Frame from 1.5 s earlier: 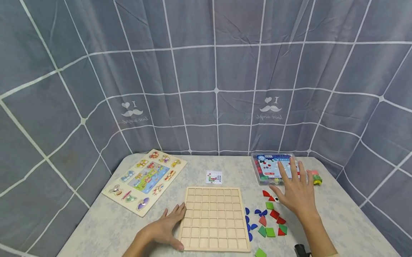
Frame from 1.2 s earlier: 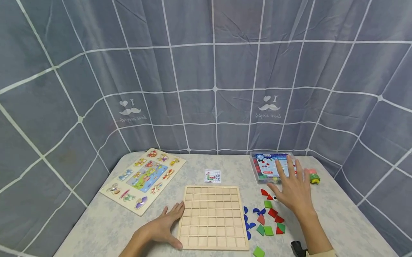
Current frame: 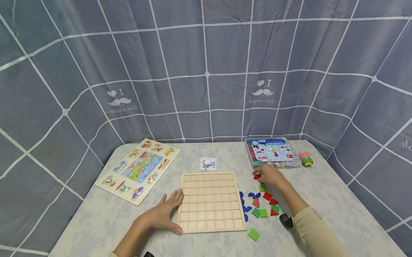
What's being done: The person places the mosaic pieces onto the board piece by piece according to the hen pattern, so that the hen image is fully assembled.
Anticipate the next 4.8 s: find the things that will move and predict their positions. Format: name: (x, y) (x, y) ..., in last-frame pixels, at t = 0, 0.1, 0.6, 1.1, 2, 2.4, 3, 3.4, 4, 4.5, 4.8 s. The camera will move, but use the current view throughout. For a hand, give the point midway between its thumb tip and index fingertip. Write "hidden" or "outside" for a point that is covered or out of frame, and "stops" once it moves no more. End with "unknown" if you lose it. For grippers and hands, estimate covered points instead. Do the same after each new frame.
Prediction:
red quarter-circle mosaic piece: (257, 177) (258, 176) (257, 175) (258, 175) (257, 178) (257, 179) (257, 179) (244, 179) (213, 179) (202, 183) (199, 184)
right hand: (253, 179) (253, 178) (254, 179) (254, 179) (255, 180) (255, 180) (254, 181) (242, 180) (210, 181) (199, 186) (196, 188)

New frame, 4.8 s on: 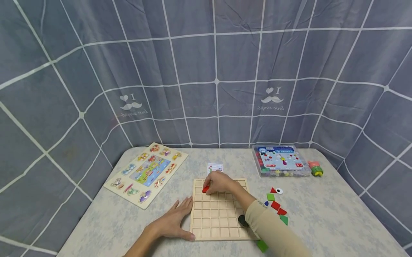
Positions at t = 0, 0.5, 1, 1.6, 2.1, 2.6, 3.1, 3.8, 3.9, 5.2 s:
white eye mosaic tile: (279, 191) (279, 191) (279, 191) (279, 191) (279, 191) (279, 191) (279, 191) (278, 191) (278, 190) (224, 189)
right hand: (203, 193) (203, 193) (204, 192) (234, 188) (257, 188) (274, 190) (276, 192) (275, 193) (274, 193) (221, 192)

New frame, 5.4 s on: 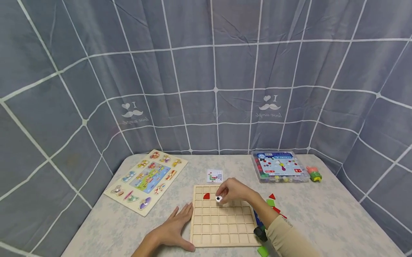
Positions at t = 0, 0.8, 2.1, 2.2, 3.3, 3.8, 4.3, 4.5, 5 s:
white eye mosaic tile: (219, 198) (207, 202) stops
right hand: (216, 201) (204, 205) (203, 206) (203, 206) (239, 195) (259, 194) (268, 199) stops

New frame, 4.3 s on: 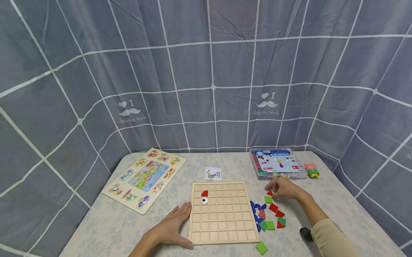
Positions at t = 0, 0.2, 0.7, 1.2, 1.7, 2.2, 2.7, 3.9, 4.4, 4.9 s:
red triangle mosaic piece: (270, 193) (270, 193) (270, 193) (271, 194) (266, 192) (255, 190) (240, 190) (205, 197) (199, 200) (198, 201)
right hand: (266, 196) (267, 196) (268, 197) (268, 197) (264, 195) (253, 193) (238, 193) (203, 200) (197, 203) (195, 204)

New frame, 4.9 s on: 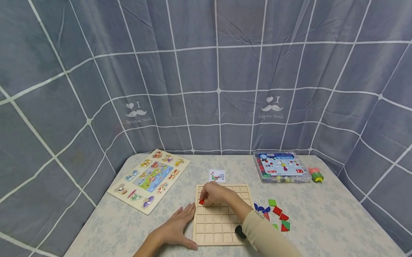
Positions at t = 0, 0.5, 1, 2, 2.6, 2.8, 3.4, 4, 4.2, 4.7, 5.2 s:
light green square mosaic tile: (272, 203) (272, 203) (272, 203) (272, 203) (272, 203) (272, 203) (273, 201) (272, 201) (271, 200) (268, 198) (248, 195)
right hand: (200, 205) (200, 205) (207, 201) (241, 197) (263, 200) (266, 202) (269, 203) (269, 204) (269, 204) (265, 200) (245, 198)

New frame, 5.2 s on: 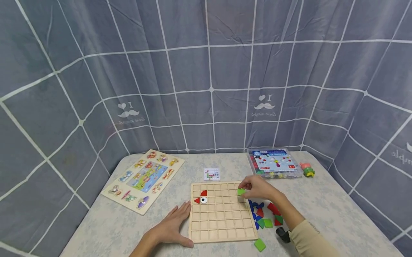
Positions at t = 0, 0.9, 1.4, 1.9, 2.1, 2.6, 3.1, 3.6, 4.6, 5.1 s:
light green square mosaic tile: (241, 192) (207, 205) (204, 207) stops
right hand: (239, 195) (203, 207) (201, 209) (200, 210) (200, 210) (200, 210) (213, 203) (239, 206) (266, 225) (267, 226)

